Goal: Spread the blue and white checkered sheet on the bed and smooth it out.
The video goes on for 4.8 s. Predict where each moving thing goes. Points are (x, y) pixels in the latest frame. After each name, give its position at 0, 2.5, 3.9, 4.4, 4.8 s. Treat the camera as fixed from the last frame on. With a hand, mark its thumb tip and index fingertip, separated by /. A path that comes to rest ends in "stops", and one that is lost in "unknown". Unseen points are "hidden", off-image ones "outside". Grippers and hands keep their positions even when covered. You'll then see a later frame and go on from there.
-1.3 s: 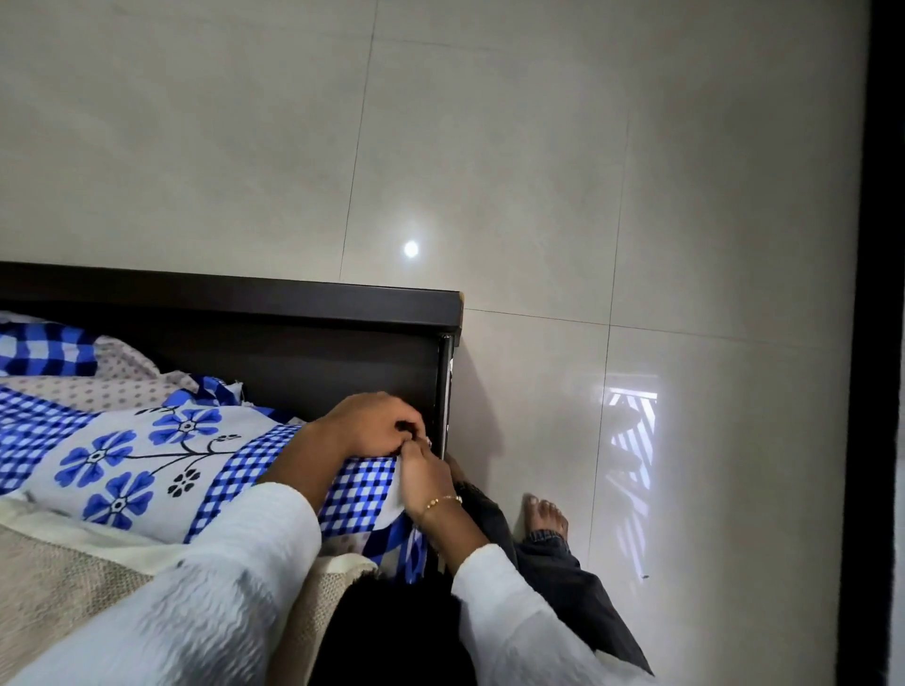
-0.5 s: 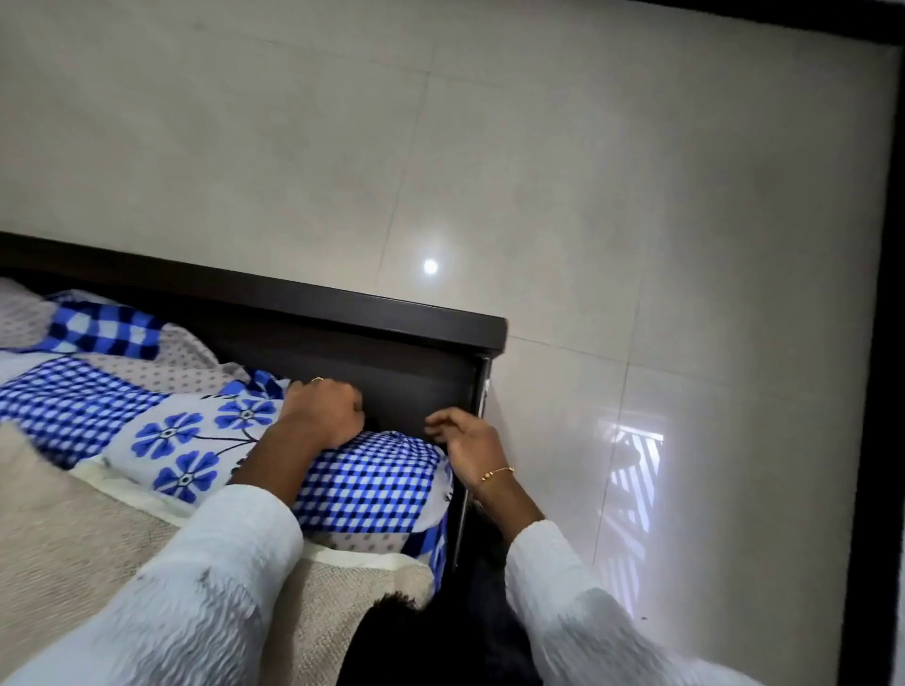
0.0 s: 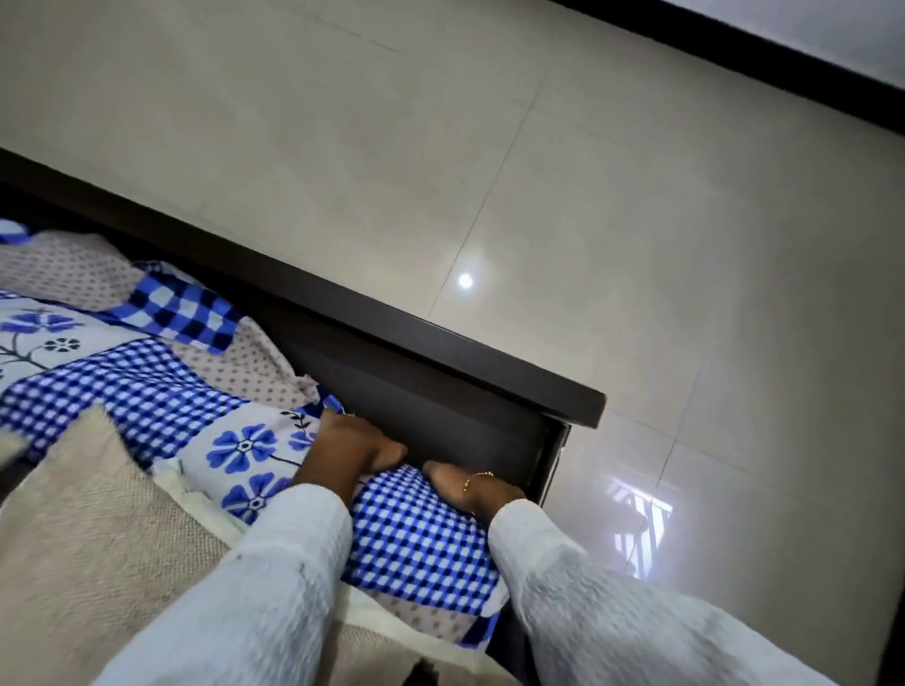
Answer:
blue and white checkered bedsheet: (226, 431) hidden outside outside outside

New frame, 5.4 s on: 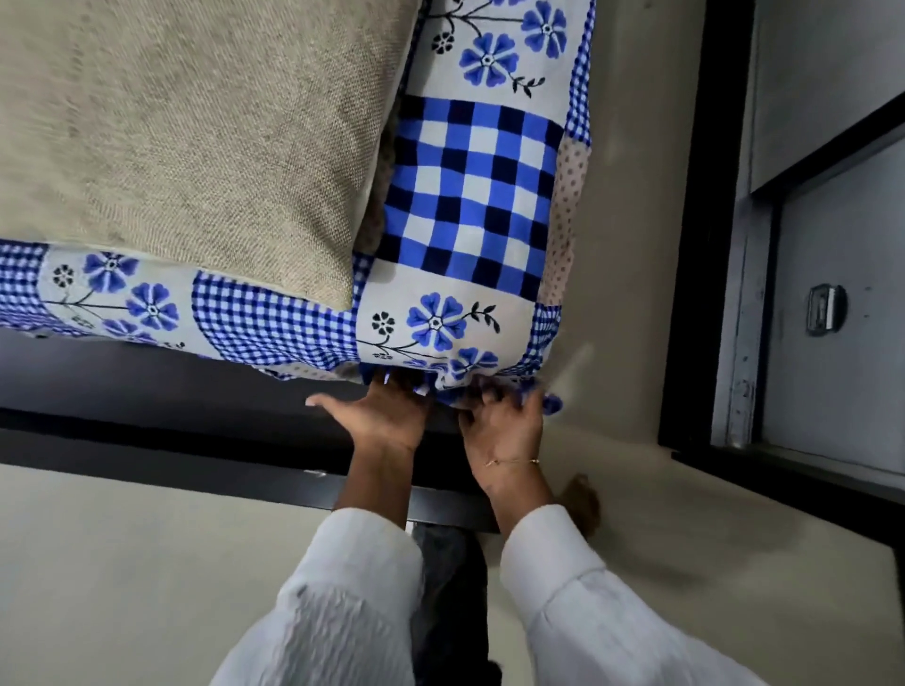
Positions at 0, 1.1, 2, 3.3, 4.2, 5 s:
blue and white checkered bedsheet: (452, 240) (469, 243) (464, 221) (496, 66) outside outside
left hand: (316, 379)/(397, 340) (157, 375)/(245, 344) (389, 367)/(465, 365) (570, 228)/(563, 157) (589, 24)/outside (556, 240)/(549, 250)
right hand: (537, 381)/(499, 370) (401, 399)/(353, 371) (535, 395)/(499, 368) (581, 258)/(577, 254) (716, 49)/(721, 24) (592, 259)/(575, 267)

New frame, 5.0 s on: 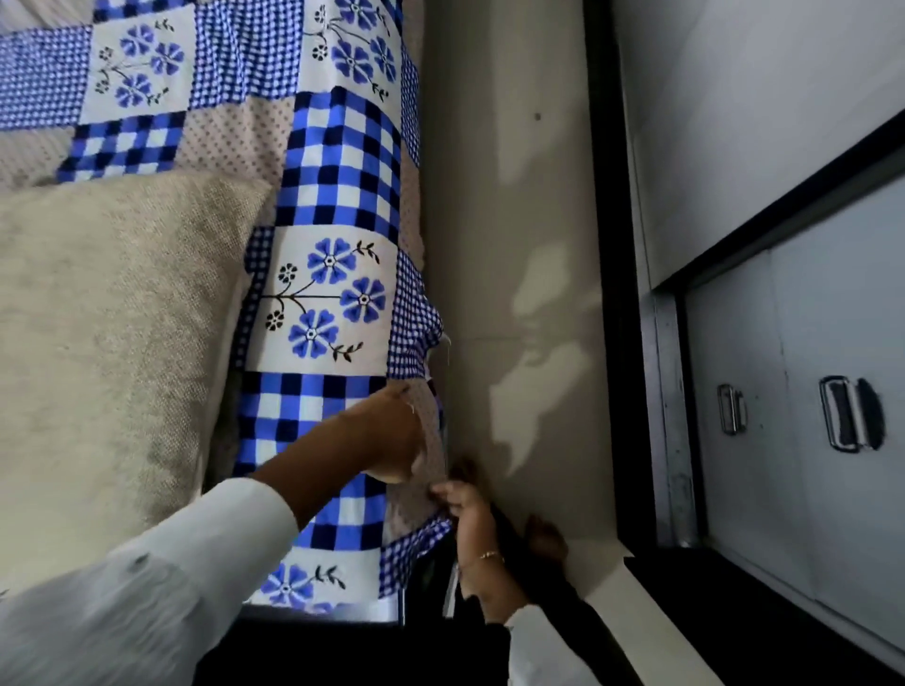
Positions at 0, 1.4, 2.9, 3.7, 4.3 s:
blue and white checkered bedsheet: (318, 240) (327, 310) (274, 122) outside outside
left hand: (409, 458)/(417, 450) (441, 413)/(449, 401) (442, 302)/(436, 292) outside outside
right hand: (439, 479)/(429, 482) (422, 467)/(413, 450) (451, 287)/(447, 319) outside outside

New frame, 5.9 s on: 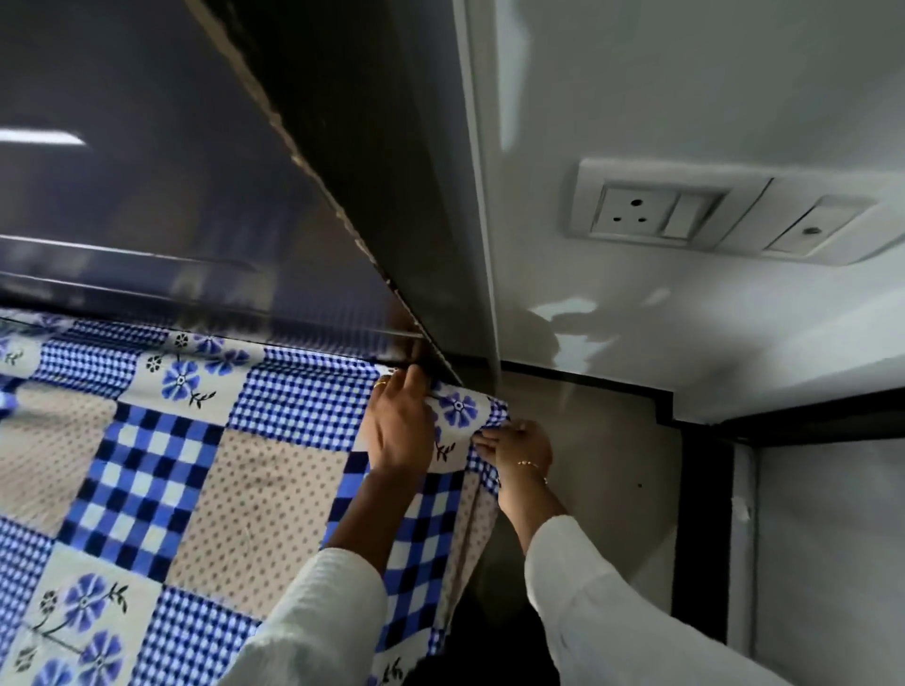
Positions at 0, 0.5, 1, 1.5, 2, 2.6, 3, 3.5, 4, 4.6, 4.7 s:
blue and white checkered bedsheet: (219, 488) (213, 482) (249, 446) (278, 440) (279, 438) (123, 525) (32, 599) outside outside outside outside
left hand: (403, 395)/(407, 382) (435, 405)/(420, 386) (443, 435)/(434, 428) (472, 446)/(482, 431) (471, 439)/(478, 424) (307, 445)/(309, 433) outside (39, 487)/(45, 461) outside outside/(2, 396) (0, 400)/(6, 397)
right hand: (494, 431)/(493, 425) (439, 407)/(432, 398) (482, 460)/(467, 446) (476, 441)/(450, 431) (463, 439)/(450, 441) (354, 452)/(359, 431) outside/(77, 661) (62, 469)/(81, 424) outside outside outside

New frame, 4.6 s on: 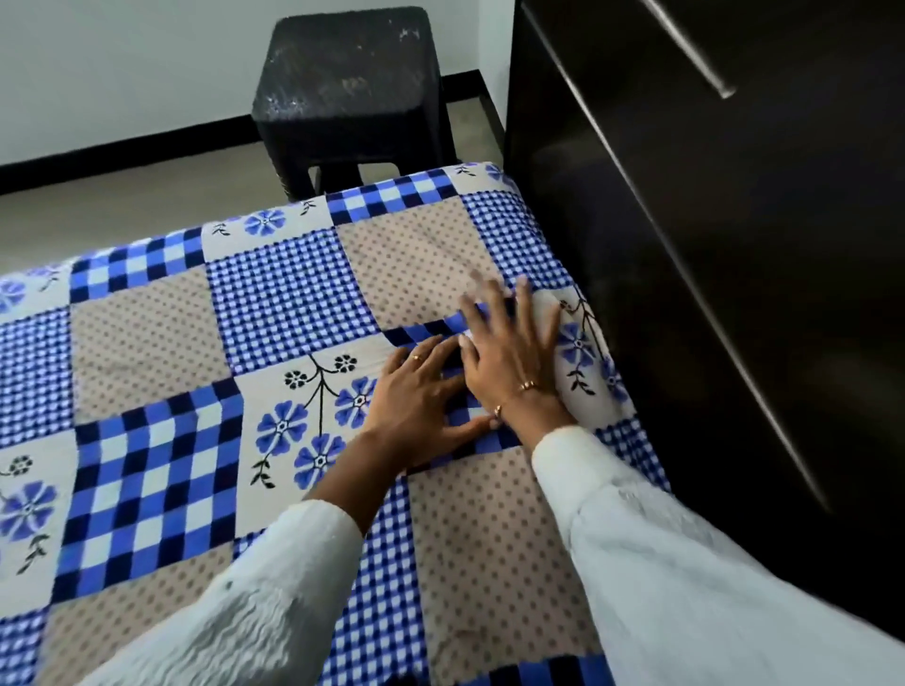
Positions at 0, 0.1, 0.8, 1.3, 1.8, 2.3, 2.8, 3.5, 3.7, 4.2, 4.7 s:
blue and white checkered bedsheet: (297, 417) (292, 414) (304, 406) (294, 394) (295, 383) (289, 376) (285, 371) (311, 502) (329, 537) outside outside
left hand: (503, 412)/(482, 371) (499, 414)/(480, 369) (532, 382)/(501, 322) (523, 384)/(498, 320) (521, 383)/(497, 318) (520, 385)/(496, 318) (520, 389)/(494, 318) (503, 469)/(479, 414) outside/(567, 586) outside outside
right hand: (466, 334)/(468, 292) (459, 318)/(455, 273) (435, 275)/(437, 237) (425, 232)/(461, 187) (439, 200)/(474, 176) (475, 175)/(491, 165) (480, 153)/(511, 131) (498, 406)/(516, 384) (575, 559)/(613, 520) outside outside

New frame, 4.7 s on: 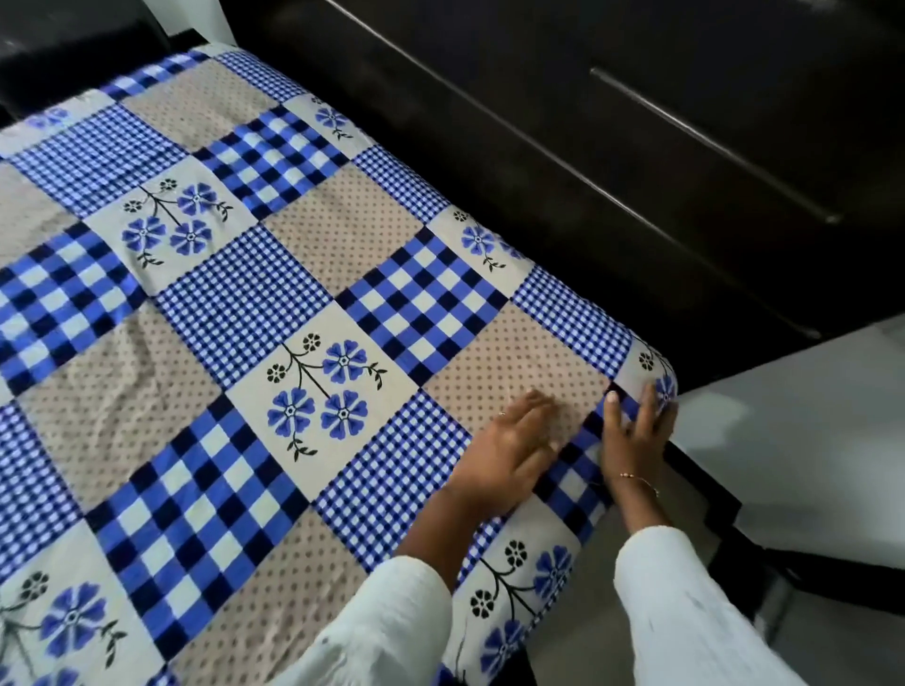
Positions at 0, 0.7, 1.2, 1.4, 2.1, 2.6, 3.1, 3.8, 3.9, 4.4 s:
blue and white checkered bedsheet: (290, 361) (299, 412) (158, 496) (159, 472) (33, 422) outside outside outside outside outside
left hand: (557, 440)/(552, 398) (562, 517)/(572, 505) (233, 583)/(231, 543) (124, 547)/(132, 523) outside outside outside outside unknown
right hand: (609, 388)/(646, 379) (617, 448)/(633, 432) (302, 558)/(338, 505) (184, 547)/(241, 492) outside outside outside outside outside outside

